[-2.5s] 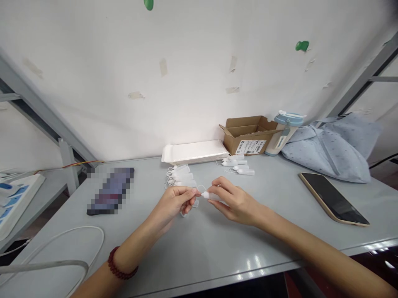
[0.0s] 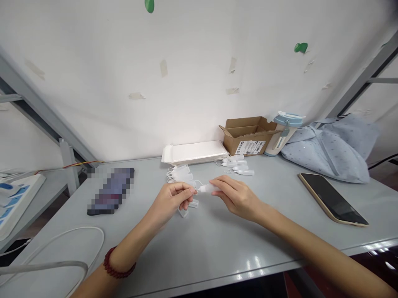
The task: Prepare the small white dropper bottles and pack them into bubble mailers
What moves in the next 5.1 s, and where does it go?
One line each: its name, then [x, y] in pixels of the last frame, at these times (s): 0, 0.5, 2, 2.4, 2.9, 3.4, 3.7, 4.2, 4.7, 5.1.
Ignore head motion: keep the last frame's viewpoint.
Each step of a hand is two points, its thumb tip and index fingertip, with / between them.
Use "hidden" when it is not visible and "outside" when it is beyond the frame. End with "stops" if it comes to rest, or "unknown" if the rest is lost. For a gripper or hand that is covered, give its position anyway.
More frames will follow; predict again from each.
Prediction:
small white dropper bottle: [207, 189] [208, 191] [204, 193] [187, 185] [187, 193] [189, 196] stops
small white dropper bottle: [241, 168] [241, 168] [241, 168] [241, 168] hidden hidden hidden [239, 168] [234, 166] [216, 183]
small white dropper bottle: [246, 172] [246, 172] [246, 172] [246, 172] [243, 172] [241, 172] [240, 172] [242, 173] [237, 171] [224, 189]
left hand: [197, 188]/[193, 200] [197, 192]/[194, 204] [195, 192]/[191, 203] [175, 183]/[167, 196] [175, 185]/[168, 196] [172, 179]/[167, 191] [175, 180]/[168, 191] [175, 181]/[169, 191] [178, 180]/[174, 189] [193, 189]/[193, 190]
right hand: [216, 191]/[209, 184] [218, 193]/[209, 187] [211, 199]/[208, 192] [222, 179]/[216, 176] [234, 171]/[226, 169] [236, 172]/[233, 169] [238, 174]/[237, 172] [246, 173]/[240, 172] [233, 167]/[229, 166] [221, 181]/[214, 181]

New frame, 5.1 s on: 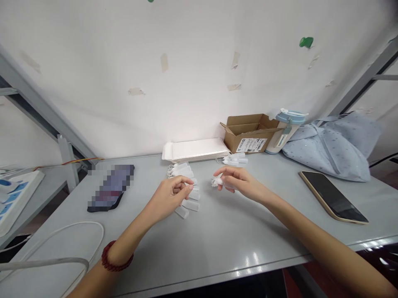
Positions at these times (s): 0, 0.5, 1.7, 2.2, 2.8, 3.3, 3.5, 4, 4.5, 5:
small white dropper bottle: [218, 180] [216, 187] [213, 195] [213, 196] [212, 195] [212, 197] [211, 198] [210, 184] stops
small white dropper bottle: [226, 186] [220, 190] hidden hidden hidden hidden hidden [216, 192] stops
left hand: [194, 186]/[195, 188] [201, 193]/[202, 188] [204, 198]/[206, 204] [204, 196]/[205, 205] [206, 196]/[202, 206] [207, 198]/[205, 208] [208, 199]/[206, 209] [192, 180]/[189, 192] [197, 187]/[190, 198] [198, 188]/[192, 199]
right hand: [223, 178]/[215, 179] [215, 190]/[212, 191] [211, 193]/[210, 197] [211, 195]/[210, 198] [211, 195]/[209, 198] [209, 197]/[205, 192] [208, 198]/[204, 193] [214, 186]/[209, 183] [214, 186]/[209, 183] [214, 188]/[208, 186]

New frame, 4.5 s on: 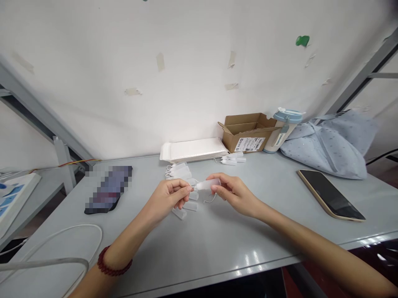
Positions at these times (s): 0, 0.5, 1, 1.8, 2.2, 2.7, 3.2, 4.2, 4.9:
small white dropper bottle: [207, 185] [208, 187] [208, 184] [192, 180] [186, 185] stops
small white dropper bottle: [214, 193] [214, 195] [216, 192] [216, 189] [213, 188] [215, 180] [211, 183] [210, 188] [207, 190]
left hand: [194, 187]/[188, 199] [195, 189]/[189, 200] [190, 182]/[192, 194] [179, 180]/[175, 188] [175, 184]/[170, 193] [177, 176]/[171, 189] [195, 194]/[195, 199] [197, 191]/[193, 201] [198, 192]/[194, 201]
right hand: [211, 186]/[206, 184] [211, 188]/[206, 187] [213, 187]/[205, 183] [223, 184]/[210, 184] [220, 189]/[211, 188] [218, 179]/[214, 180] [216, 180]/[212, 185] [215, 183]/[210, 187] [212, 186]/[208, 191]

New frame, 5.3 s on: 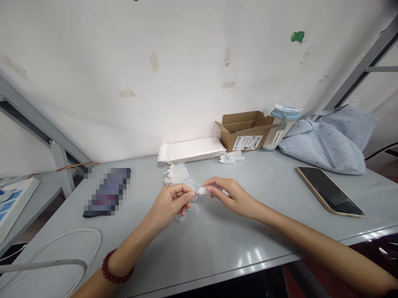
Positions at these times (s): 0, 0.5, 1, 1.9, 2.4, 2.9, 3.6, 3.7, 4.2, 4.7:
small white dropper bottle: [203, 190] [203, 191] [204, 187] [172, 165] [177, 167] stops
small white dropper bottle: [228, 161] [228, 161] [228, 161] [226, 161] [225, 161] [224, 163] [219, 167] [216, 168] [210, 178] [209, 180]
left hand: [196, 192]/[194, 200] [197, 193]/[195, 202] [195, 191]/[195, 195] [162, 167]/[160, 171] [166, 170]/[166, 169] [162, 172]/[163, 167] [172, 174]/[174, 169] [178, 177]/[180, 173] [191, 186]/[194, 183] [192, 187]/[197, 192]
right hand: [208, 188]/[203, 190] [208, 188]/[202, 192] [210, 182]/[206, 188] [220, 167]/[217, 162] [226, 165]/[221, 160] [227, 168]/[222, 164] [221, 169]/[217, 166] [218, 169]/[214, 167] [215, 175]/[211, 177] [213, 179]/[208, 180]

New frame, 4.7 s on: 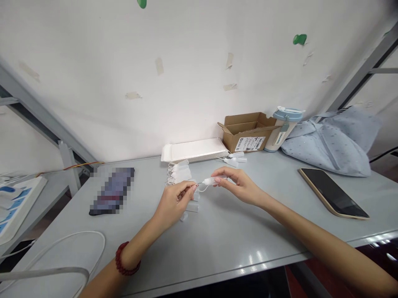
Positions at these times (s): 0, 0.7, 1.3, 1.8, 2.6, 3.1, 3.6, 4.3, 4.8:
small white dropper bottle: [212, 180] [211, 182] [211, 185] [209, 187] [208, 189] [208, 188] [210, 188] [213, 184] [211, 183]
left hand: [196, 187]/[200, 191] [196, 188]/[200, 194] [197, 190]/[201, 196] [197, 192]/[201, 199] [198, 194]/[201, 199] [199, 193]/[201, 198] [200, 193]/[200, 199] [199, 189]/[200, 201] [194, 186]/[197, 196]
right hand: [216, 179]/[211, 180] [215, 180]/[211, 182] [215, 182]/[210, 186] [213, 184]/[208, 187] [213, 186]/[207, 188] [213, 187]/[206, 187] [214, 186]/[209, 186] [217, 189]/[212, 182] [220, 181]/[213, 179]

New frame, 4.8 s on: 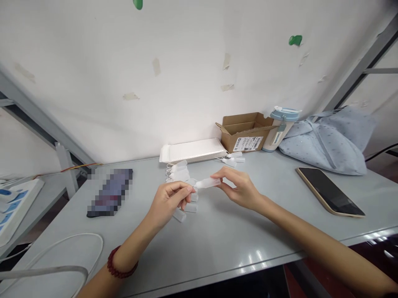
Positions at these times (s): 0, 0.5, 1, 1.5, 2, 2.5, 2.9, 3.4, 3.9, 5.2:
small white dropper bottle: [208, 183] [205, 181] [181, 165] stops
small white dropper bottle: [229, 161] [229, 161] [229, 161] [228, 162] [227, 163] [224, 164] [212, 172] [208, 180] [206, 185] [205, 186]
left hand: [192, 187]/[195, 196] [189, 183]/[188, 185] [168, 170]/[168, 176] [170, 172]/[169, 177] [165, 171]/[167, 172] [169, 173]/[172, 173] [181, 179]/[183, 178] [191, 186]/[193, 188] stops
right hand: [218, 182]/[211, 180] [212, 185]/[209, 182] [213, 182]/[209, 174] [220, 171]/[217, 166] [231, 167]/[227, 162] [227, 169]/[223, 168] [217, 175]/[215, 176] [215, 180]/[213, 182] [213, 183]/[212, 185] [212, 183]/[211, 186]

